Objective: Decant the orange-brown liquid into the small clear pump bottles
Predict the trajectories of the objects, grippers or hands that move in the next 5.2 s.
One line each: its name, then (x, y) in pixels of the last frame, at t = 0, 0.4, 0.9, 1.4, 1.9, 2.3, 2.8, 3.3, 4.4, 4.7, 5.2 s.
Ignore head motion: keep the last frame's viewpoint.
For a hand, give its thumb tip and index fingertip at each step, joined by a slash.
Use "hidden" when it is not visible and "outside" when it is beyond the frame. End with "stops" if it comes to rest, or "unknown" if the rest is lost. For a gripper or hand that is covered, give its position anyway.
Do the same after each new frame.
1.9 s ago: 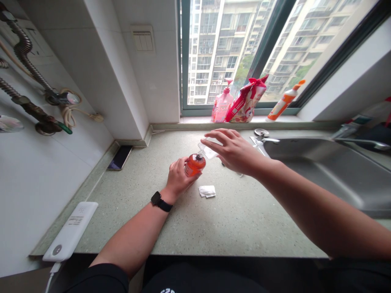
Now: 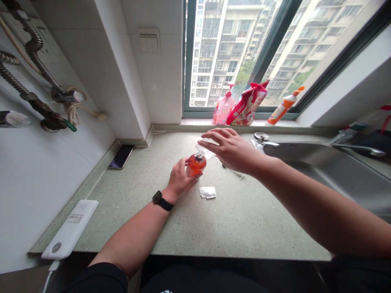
amber bottle: (195, 165) (196, 165) (196, 165) (196, 166) (197, 166) (197, 165) (198, 168) (205, 176) (195, 165) stops
small clear square bottle: (208, 150) (208, 149) (206, 150) (207, 150) (211, 150) (214, 150) (219, 150) (208, 157) (208, 143) (204, 141) (204, 142)
left hand: (203, 174)/(192, 161) (203, 174)/(192, 161) (203, 174)/(191, 160) (203, 175)/(191, 160) (204, 176)/(192, 161) (204, 175)/(193, 161) (205, 179)/(195, 159) (208, 191)/(202, 159) (202, 173)/(191, 158) (200, 171)/(190, 158) (200, 171)/(190, 157)
right hand: (216, 150)/(195, 145) (214, 149)/(196, 145) (213, 149)/(193, 145) (214, 149)/(194, 145) (218, 153)/(203, 143) (221, 155)/(207, 141) (220, 160)/(225, 143) (210, 166)/(212, 151) (209, 155)/(215, 137) (206, 154)/(211, 136) (205, 155)/(211, 135)

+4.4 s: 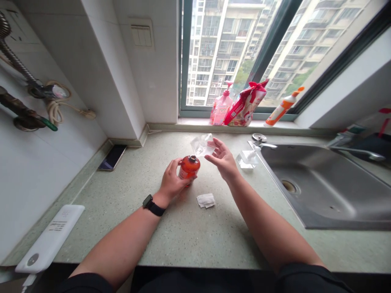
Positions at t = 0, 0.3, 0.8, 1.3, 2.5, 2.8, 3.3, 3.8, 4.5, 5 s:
small clear square bottle: (203, 145) (199, 143) (199, 143) (199, 142) (198, 144) (198, 144) (197, 144) (196, 144) stops
right hand: (204, 157)/(211, 139) (201, 157)/(207, 137) (199, 158)/(206, 136) (199, 157)/(206, 134) (200, 156)/(207, 135) (201, 155)/(207, 135) (201, 155)/(206, 135) (201, 156)/(204, 136) stops

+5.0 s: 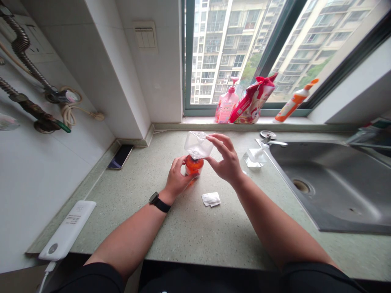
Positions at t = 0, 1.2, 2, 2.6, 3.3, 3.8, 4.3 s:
amber bottle: (194, 166) (194, 166) (194, 165) (192, 164) (192, 164) (191, 164) (179, 158)
small clear square bottle: (199, 145) (197, 147) (199, 144) (202, 142) (203, 142) (205, 143) (216, 148)
left hand: (199, 174)/(189, 157) (200, 174)/(189, 158) (199, 173)/(189, 156) (198, 172)/(188, 157) (197, 172)/(188, 156) (196, 171)/(187, 156) (184, 163)/(174, 151)
right hand: (204, 155)/(206, 136) (207, 156)/(204, 140) (204, 156)/(209, 134) (202, 156)/(211, 136) (202, 155)/(211, 139) (205, 153)/(213, 140) (220, 156)/(220, 152)

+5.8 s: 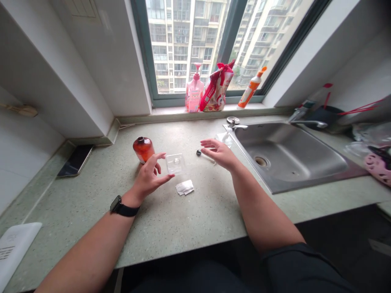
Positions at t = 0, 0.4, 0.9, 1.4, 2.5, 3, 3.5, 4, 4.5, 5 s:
small clear square bottle: (175, 164) (176, 165) (177, 166) (176, 165) (170, 166) stops
white pump head with tube: (211, 160) (212, 158) (210, 149) (190, 140) (179, 158) stops
right hand: (200, 151)/(199, 146) (211, 161)/(214, 156) (206, 155)/(207, 151) (189, 143)/(188, 140) (182, 161)/(175, 159) (175, 162)/(179, 160) (180, 165)/(177, 158) (174, 167)/(179, 158) (173, 161)/(182, 162) (181, 162)/(178, 159)

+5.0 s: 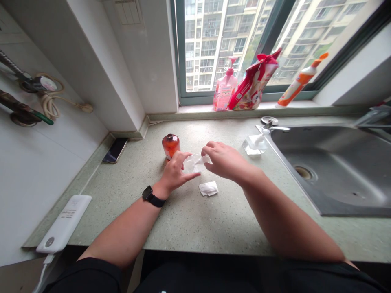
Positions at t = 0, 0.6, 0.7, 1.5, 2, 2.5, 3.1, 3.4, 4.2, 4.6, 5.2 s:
small clear square bottle: (192, 165) (192, 165) (192, 165) (193, 165) (193, 165) (193, 165) (192, 165) (193, 165) (132, 138) (136, 148) (138, 148)
white pump head with tube: (205, 160) (205, 160) (205, 160) (205, 159) (205, 160) (205, 160) (204, 160) (203, 161) (129, 128) (133, 139) (133, 139)
left hand: (201, 175)/(192, 156) (201, 175)/(193, 156) (201, 175)/(192, 156) (201, 175)/(193, 157) (201, 175)/(193, 156) (201, 175)/(193, 156) (200, 175)/(193, 157) (201, 176)/(194, 158) (140, 139)/(122, 135) (141, 147)/(128, 146) (138, 141)/(124, 136)
right hand: (207, 162)/(204, 159) (206, 165)/(203, 159) (206, 163)/(203, 159) (201, 161)/(206, 162) (207, 164)/(204, 159) (202, 166)/(204, 158) (201, 161)/(206, 163) (202, 162)/(207, 165) (221, 142)/(228, 144) (220, 146)/(226, 147) (230, 141)/(234, 143)

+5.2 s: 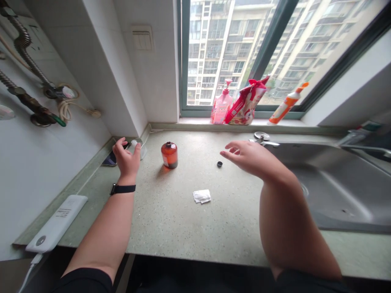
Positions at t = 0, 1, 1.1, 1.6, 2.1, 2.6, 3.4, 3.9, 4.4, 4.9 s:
small clear square bottle with pump: hidden (245, 154) (241, 150) (196, 166) (192, 173) stops
left hand: (138, 147)/(126, 141) (192, 181)/(192, 178) (192, 181)/(193, 173) (196, 180)/(187, 160) (192, 180)/(186, 166) stops
right hand: (222, 152)/(226, 154) (246, 150)/(252, 150) (241, 147)/(249, 148) (195, 164)/(205, 164) (191, 171)/(199, 169) (191, 172)/(201, 169) (192, 173)/(192, 160) (190, 175)/(187, 166) (191, 175)/(189, 168) (197, 169)/(196, 164)

